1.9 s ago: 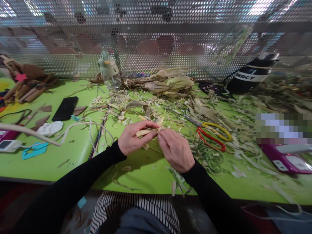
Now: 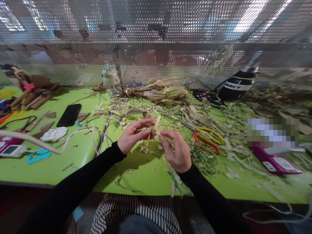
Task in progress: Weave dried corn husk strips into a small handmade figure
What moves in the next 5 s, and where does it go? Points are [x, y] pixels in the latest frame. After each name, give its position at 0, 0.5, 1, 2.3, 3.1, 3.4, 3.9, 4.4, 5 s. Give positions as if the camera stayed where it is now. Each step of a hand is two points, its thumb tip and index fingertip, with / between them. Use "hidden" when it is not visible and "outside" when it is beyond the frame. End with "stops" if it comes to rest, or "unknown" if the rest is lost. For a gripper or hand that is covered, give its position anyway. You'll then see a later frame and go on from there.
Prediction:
small woven corn husk figure: [155, 130] [151, 130] [153, 135] [154, 136] [150, 135] [151, 132] [151, 132] [154, 131] [153, 133]
left hand: [151, 131]/[153, 121] [147, 126]/[149, 120] [154, 134]/[156, 131] [156, 142]/[154, 136] [154, 137]/[154, 145] [152, 134]/[156, 134] [152, 131]/[155, 130] [149, 139]/[156, 129] [151, 137]/[154, 130]
right hand: [163, 137]/[160, 132] [155, 140]/[152, 134] [154, 142]/[149, 138] [156, 136]/[157, 134] [153, 138]/[154, 136] [156, 137]/[156, 135] [155, 144]/[149, 141] [163, 134]/[162, 125] [151, 146]/[147, 140]

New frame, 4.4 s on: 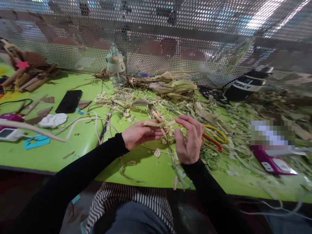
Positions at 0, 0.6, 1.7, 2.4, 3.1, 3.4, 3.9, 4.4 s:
small woven corn husk figure: [163, 125] [162, 127] [159, 128] [162, 127] [159, 132] [159, 131] [159, 129] [156, 131]
left hand: [156, 133]/[164, 123] [160, 131]/[162, 124] [161, 130]/[157, 126] [161, 127]/[157, 124] [159, 143]/[161, 135] [164, 136]/[160, 133] [165, 132]/[161, 132] [161, 140]/[158, 139]
right hand: [173, 129]/[173, 120] [159, 140]/[155, 134] [157, 141]/[153, 139] [164, 133]/[166, 126] [161, 133]/[165, 129] [165, 131]/[163, 131] [164, 133]/[161, 129] [161, 135]/[157, 134]

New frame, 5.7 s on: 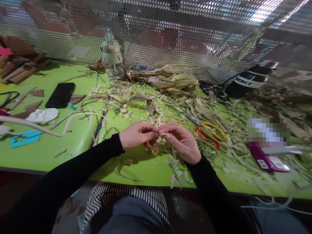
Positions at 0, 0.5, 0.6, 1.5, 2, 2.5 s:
left hand: [160, 135]/[159, 138] [163, 135]/[157, 135] [162, 134]/[158, 135] [159, 132]/[156, 129] [158, 134]/[155, 135] [158, 136]/[156, 134]
right hand: [163, 134]/[160, 133] [168, 135]/[167, 134] [166, 136]/[165, 137] [164, 133]/[164, 133] [162, 133]/[161, 135] [164, 135]/[161, 136]

